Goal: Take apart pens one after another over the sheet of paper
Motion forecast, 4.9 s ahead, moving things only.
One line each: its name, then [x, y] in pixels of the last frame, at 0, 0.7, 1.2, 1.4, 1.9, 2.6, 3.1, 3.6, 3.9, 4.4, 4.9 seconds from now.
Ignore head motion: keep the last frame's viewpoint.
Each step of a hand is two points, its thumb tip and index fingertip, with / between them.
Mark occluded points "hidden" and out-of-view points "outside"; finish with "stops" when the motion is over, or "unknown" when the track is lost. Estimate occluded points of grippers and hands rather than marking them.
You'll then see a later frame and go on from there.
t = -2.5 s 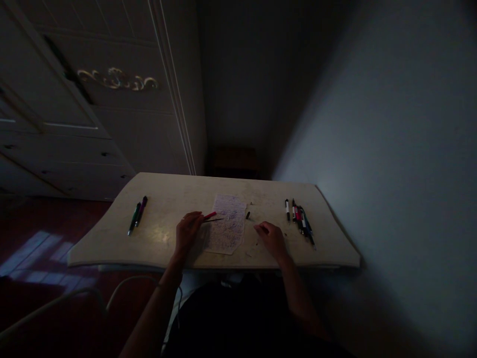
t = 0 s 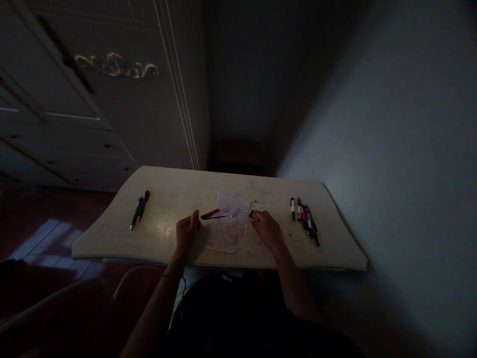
thin ink refill: [215, 217] [215, 217] [215, 217] [215, 217] [215, 217] [215, 217] [215, 218] [215, 219] [222, 225] stops
left hand: [198, 212]/[198, 230] [197, 211]/[198, 228] [197, 211]/[198, 228] [197, 211]/[198, 228] [208, 219]/[210, 217] [207, 222]/[210, 220] [206, 220]/[209, 219] [207, 221]/[211, 223] [212, 225]/[214, 228] stops
right hand: [252, 220]/[252, 213] [258, 221]/[254, 218] [257, 224]/[253, 221] [257, 223]/[254, 220] [262, 221]/[262, 217] [263, 228]/[264, 227] [262, 229]/[264, 229] [259, 229]/[261, 230] [245, 228]/[247, 227] [238, 226]/[239, 224] [236, 226]/[236, 224]

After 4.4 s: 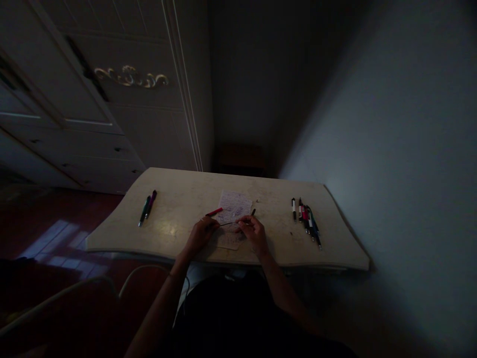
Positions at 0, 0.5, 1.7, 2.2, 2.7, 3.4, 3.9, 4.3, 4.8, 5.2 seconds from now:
thin ink refill: [227, 224] [227, 223] [227, 224] [231, 221] [251, 225] [252, 222] stops
left hand: [217, 225]/[217, 227] [216, 225]/[218, 227] [217, 223]/[218, 219] [209, 217]/[211, 214] [208, 217]/[211, 215] [211, 216]/[210, 211] [229, 214]/[232, 211] [229, 215]/[232, 216] [221, 203]/[223, 203] [212, 204]/[210, 203]
right hand: [240, 222]/[241, 222] [237, 223]/[238, 222] [231, 227]/[231, 227] [235, 224]/[237, 224] [256, 230]/[256, 230] [256, 224]/[257, 227] stops

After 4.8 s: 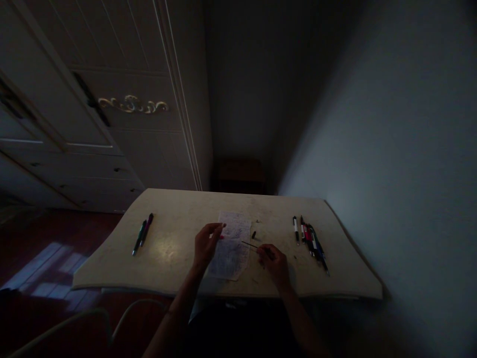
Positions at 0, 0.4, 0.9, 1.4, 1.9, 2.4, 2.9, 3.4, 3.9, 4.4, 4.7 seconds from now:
thin ink refill: [253, 246] [254, 245] [252, 246] [251, 248] [243, 247] stops
left hand: [221, 228]/[223, 227] [211, 231]/[209, 229] [214, 237]/[213, 237] [222, 244]/[224, 241] [225, 244]/[226, 242] stops

